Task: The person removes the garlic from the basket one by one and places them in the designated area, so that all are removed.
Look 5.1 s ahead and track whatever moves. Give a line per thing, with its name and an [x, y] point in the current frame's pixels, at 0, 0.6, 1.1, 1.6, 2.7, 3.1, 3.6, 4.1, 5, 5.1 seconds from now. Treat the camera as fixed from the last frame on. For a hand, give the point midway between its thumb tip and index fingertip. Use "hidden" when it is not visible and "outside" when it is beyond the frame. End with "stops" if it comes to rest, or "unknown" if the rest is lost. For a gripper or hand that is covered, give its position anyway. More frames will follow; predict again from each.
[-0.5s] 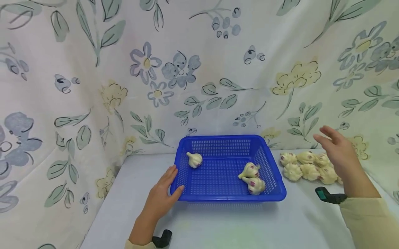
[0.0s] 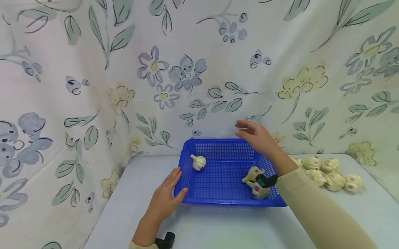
white garlic bulb: [199, 163] [199, 163] [196, 161] [202, 170] [201, 171] [201, 172] [202, 172] [201, 172] [201, 168] [201, 168]
right hand: [236, 127] [198, 156] [195, 162] [196, 164] [200, 171] [201, 174] [201, 174] [201, 175] [200, 169] [200, 169]

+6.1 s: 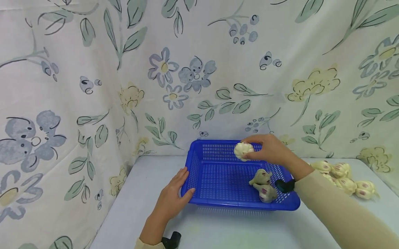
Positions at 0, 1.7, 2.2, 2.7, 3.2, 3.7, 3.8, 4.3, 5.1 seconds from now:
white garlic bulb: [243, 151] hidden hidden [361, 172] [357, 171] stops

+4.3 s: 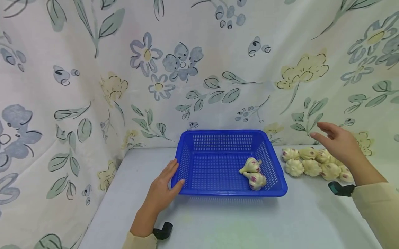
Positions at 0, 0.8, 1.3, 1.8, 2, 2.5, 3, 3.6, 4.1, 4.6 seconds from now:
purple-streaked garlic bulb: [251, 165] [251, 165] [251, 165] [247, 166] [247, 166] [245, 168] [245, 168] [244, 164] [246, 160] [247, 157]
right hand: [317, 128] [247, 154] [249, 160] [248, 166] [247, 168] [245, 170] [245, 171] [244, 163] [244, 161] [244, 159]

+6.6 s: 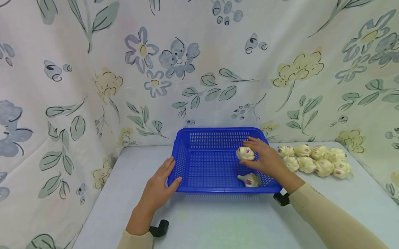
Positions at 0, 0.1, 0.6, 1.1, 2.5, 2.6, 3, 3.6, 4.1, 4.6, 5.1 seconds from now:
purple-streaked garlic bulb: [246, 154] [246, 154] [254, 149] [305, 155] [299, 181] stops
right hand: [242, 154] [243, 154] [252, 148] [303, 151] [301, 178] [301, 178] [305, 178] [305, 177] [305, 176] [305, 176] [311, 169]

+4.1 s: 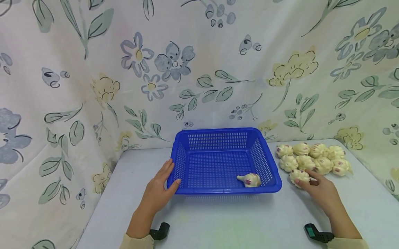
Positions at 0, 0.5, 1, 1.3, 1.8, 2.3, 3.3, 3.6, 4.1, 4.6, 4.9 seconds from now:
purple-streaked garlic bulb: [251, 181] [251, 181] [251, 181] [251, 181] [251, 181] [250, 181] [243, 177] stops
right hand: [304, 174] [304, 175] [310, 168] [296, 159] [256, 172] [248, 179] [241, 179] [240, 178] [240, 175] [241, 178] [241, 180]

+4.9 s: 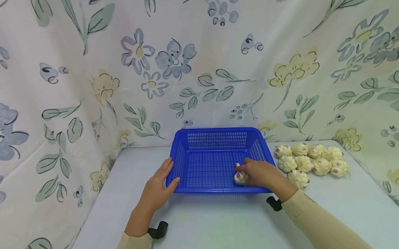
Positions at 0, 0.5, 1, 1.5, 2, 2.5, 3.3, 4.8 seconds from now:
purple-streaked garlic bulb: [241, 177] [238, 174] [237, 170] [238, 169] [242, 164] [259, 158] [333, 179] [318, 181]
right hand: [241, 179] [237, 177] [235, 174] [236, 170] [240, 164] [261, 159] [338, 179] [322, 177]

